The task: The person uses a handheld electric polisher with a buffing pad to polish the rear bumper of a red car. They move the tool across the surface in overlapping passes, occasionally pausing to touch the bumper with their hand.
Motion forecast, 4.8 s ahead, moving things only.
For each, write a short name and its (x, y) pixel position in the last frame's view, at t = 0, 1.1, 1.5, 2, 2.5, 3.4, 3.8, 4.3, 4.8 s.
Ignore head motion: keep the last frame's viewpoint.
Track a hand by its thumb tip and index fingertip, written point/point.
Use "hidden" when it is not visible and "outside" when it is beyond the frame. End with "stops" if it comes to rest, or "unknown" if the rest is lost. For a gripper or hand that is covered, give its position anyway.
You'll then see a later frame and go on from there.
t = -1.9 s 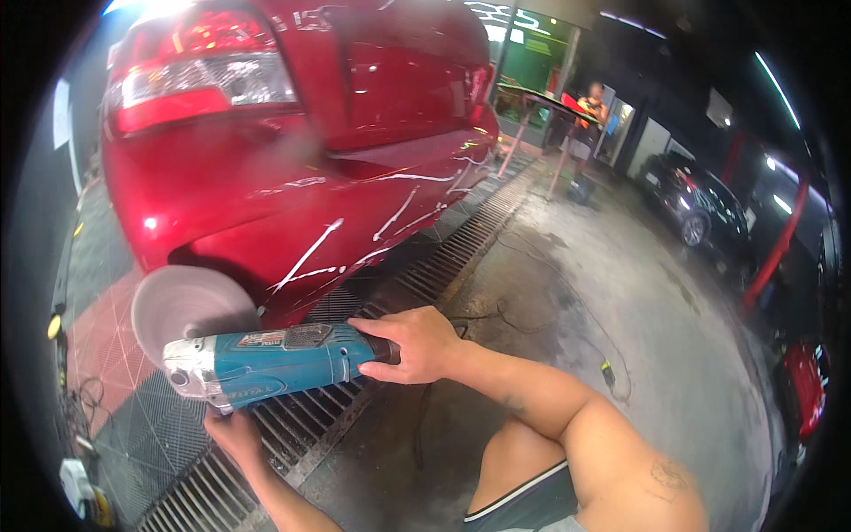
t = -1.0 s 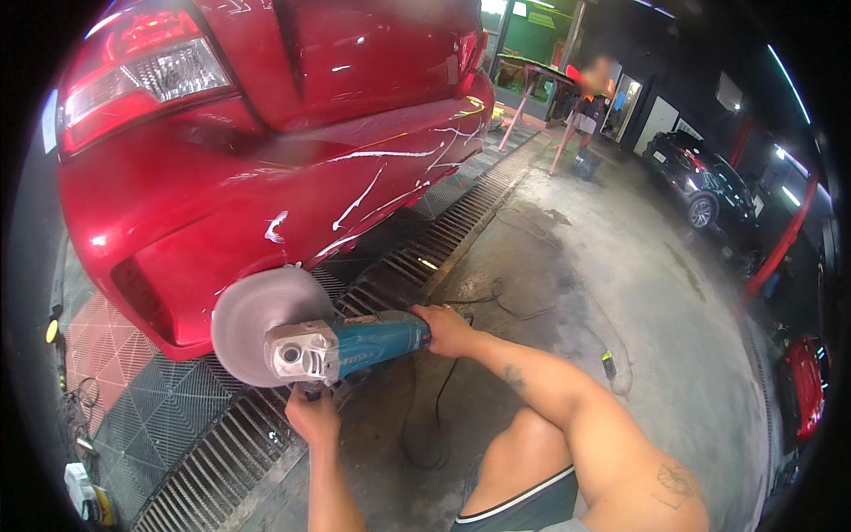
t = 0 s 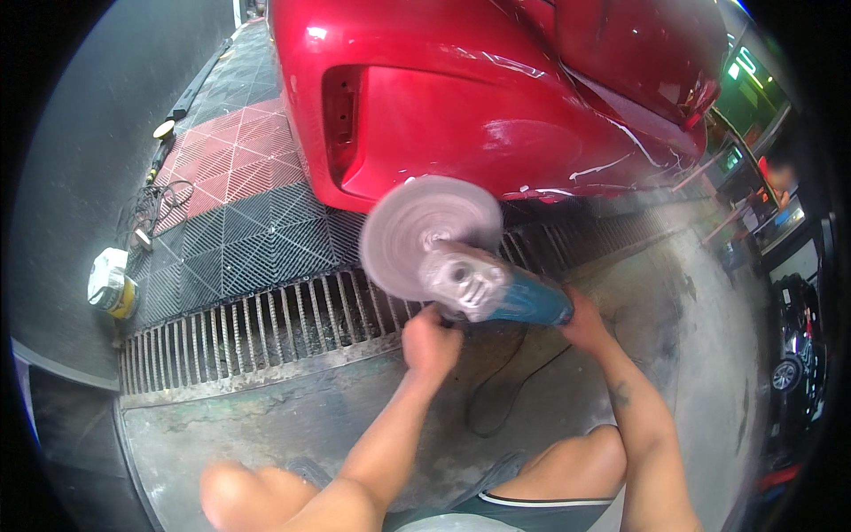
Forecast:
teal electric polisher with buffing pad: (468, 273) (459, 258) (407, 272) (442, 242) (459, 223) (503, 212) (525, 222) (407, 269) (482, 264)
left hand: (457, 320)/(446, 309) (428, 298)/(425, 287) (378, 322)/(373, 315) (416, 297)/(408, 287) (422, 279)/(414, 268) (453, 276)/(444, 256) (482, 290)/(477, 276) (377, 331)/(371, 324) (459, 323)/(455, 313)
right hand: (554, 319)/(560, 285) (574, 335)/(580, 298) (526, 333)/(522, 304) (577, 331)/(578, 295) (593, 338)/(592, 301) (582, 339)/(597, 301) (568, 324)/(579, 298) (513, 335)/(514, 296) (559, 332)/(567, 298)

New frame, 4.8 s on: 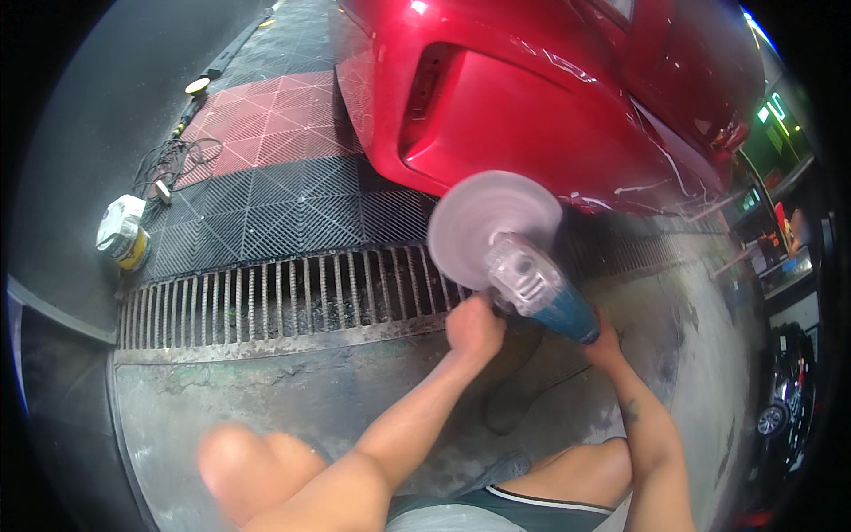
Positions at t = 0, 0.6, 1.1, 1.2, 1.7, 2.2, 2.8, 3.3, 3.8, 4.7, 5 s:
teal electric polisher with buffing pad: (517, 262) (396, 244) (477, 265) (496, 266) (538, 231) (536, 208) (515, 196) (493, 223) (493, 213) (491, 201) (494, 223)
left hand: (492, 315)/(488, 305) (385, 273)/(377, 258) (461, 300)/(452, 291) (483, 304)/(473, 294) (515, 275)/(505, 262) (499, 244)/(489, 230) (461, 239)/(451, 226) (440, 270)/(432, 261) (451, 257)/(444, 251) (450, 249)/(443, 244) (450, 274)/(446, 262)
right hand: (579, 337)/(589, 305) (499, 302)/(503, 260) (555, 316)/(562, 281) (568, 319)/(576, 286) (598, 314)/(613, 278) (615, 315)/(630, 268) (604, 325)/(618, 275) (586, 343)/(598, 293) (596, 332)/(609, 281) (597, 319)/(610, 267) (601, 337)/(611, 285)

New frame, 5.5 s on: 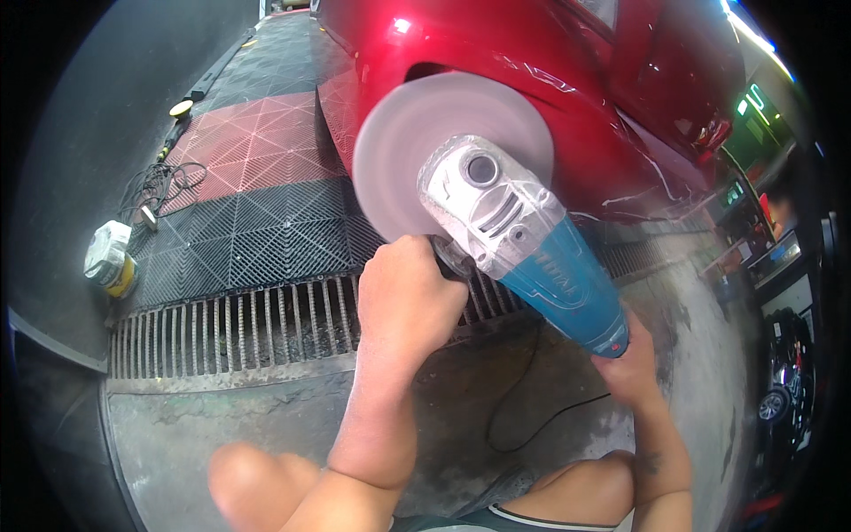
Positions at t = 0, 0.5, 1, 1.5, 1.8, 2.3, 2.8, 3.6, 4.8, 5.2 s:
teal electric polisher with buffing pad: (496, 215) (504, 222) (594, 231) (495, 211) (499, 216) (499, 217) (489, 229) (455, 277) (472, 269) (443, 274)
left hand: (442, 273)/(436, 256) (457, 272)/(445, 258) (553, 293)/(543, 290) (436, 261)/(423, 254) (425, 276)/(418, 269) (433, 267)/(418, 250) (436, 272)/(424, 262) (418, 338)/(408, 328) (428, 306)/(420, 296) (403, 326)/(394, 320)
right hand: (596, 346)/(607, 291) (596, 339)/(608, 285) (622, 357)/(636, 320) (578, 346)/(595, 294) (576, 362)/(590, 308) (585, 361)/(603, 305) (590, 367)/(606, 306) (543, 374)/(548, 328) (576, 383)/(593, 322) (525, 375)/(533, 331)

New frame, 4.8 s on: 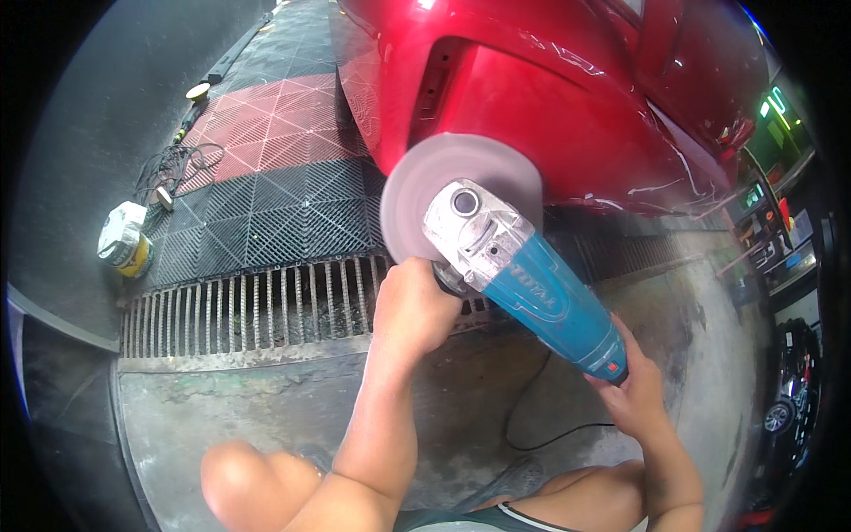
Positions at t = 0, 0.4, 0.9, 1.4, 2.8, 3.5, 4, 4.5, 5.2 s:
teal electric polisher with buffing pad: (495, 253) (465, 257) (506, 269) (470, 273) (517, 253) (518, 242) (498, 232) (502, 199) (503, 205)
left hand: (449, 289)/(441, 279) (422, 308)/(414, 302) (492, 321)/(485, 313) (460, 312)/(444, 304) (504, 294)/(493, 275) (498, 279)/(485, 262) (458, 268)/(453, 270) (459, 241)/(447, 231) (451, 243)/(440, 241)
right hand: (593, 375)/(614, 313) (542, 364)/(552, 320) (570, 329)/(584, 298) (547, 331)/(556, 297) (588, 313)/(598, 277) (599, 320)/(610, 276) (595, 335)/(605, 274) (594, 332)/(613, 264) (595, 345)/(615, 271)

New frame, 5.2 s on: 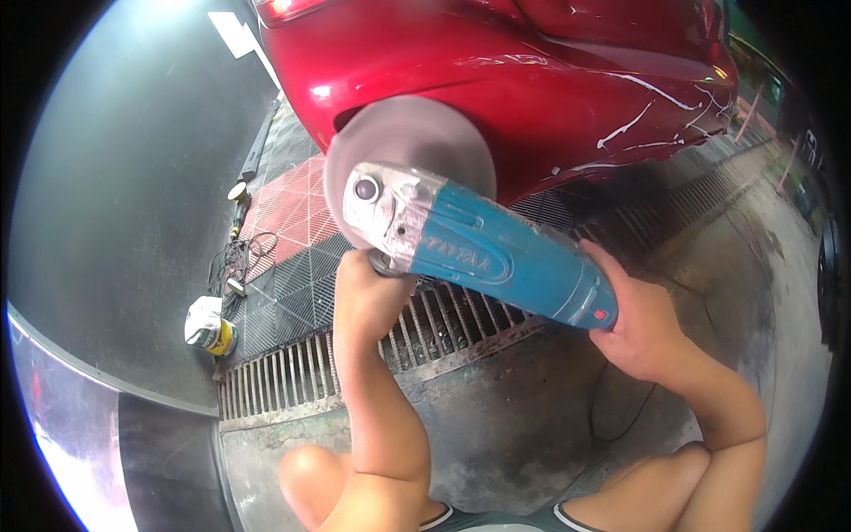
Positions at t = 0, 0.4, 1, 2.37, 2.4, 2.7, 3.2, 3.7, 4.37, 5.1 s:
teal electric polisher with buffing pad: (441, 222) (443, 222) (500, 226) (512, 222) (521, 223) (529, 232) (489, 214) (503, 203) (471, 206) (512, 202)
left hand: (413, 269)/(409, 270) (412, 274)/(410, 273) (481, 269)/(481, 272) (485, 265)/(481, 252) (492, 269)/(488, 257) (494, 282)/(492, 270) (444, 264)/(443, 252) (462, 258)/(454, 253) (447, 258)/(441, 250) (478, 257)/(471, 252)
right hand: (598, 325)/(589, 239) (600, 324)/(591, 239) (682, 360)/(650, 237) (644, 363)/(651, 263) (647, 365)/(656, 266) (661, 357)/(657, 265) (622, 340)/(620, 247) (619, 312)/(616, 236) (599, 296)/(601, 221) (628, 308)/(628, 238)

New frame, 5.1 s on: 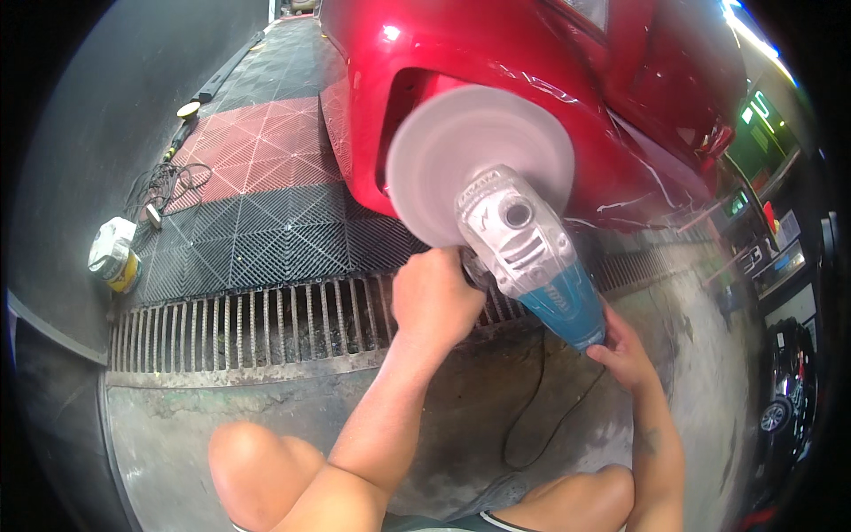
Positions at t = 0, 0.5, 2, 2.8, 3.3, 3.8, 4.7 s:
teal electric polisher with buffing pad: (513, 230) (456, 214) (534, 238) (415, 289) (433, 289) (460, 290) (351, 256)
left hand: (472, 273)/(462, 265) (425, 255)/(417, 245) (488, 287)/(484, 272) (388, 341)/(383, 338) (416, 331)/(399, 336) (439, 330)/(425, 327) (338, 282)/(337, 271)
right hand: (587, 353)/(591, 293) (576, 324)/(581, 262) (599, 359)/(605, 300) (519, 371)/(522, 305) (543, 378)/(540, 314) (574, 374)/(571, 313) (473, 314)/(453, 255)

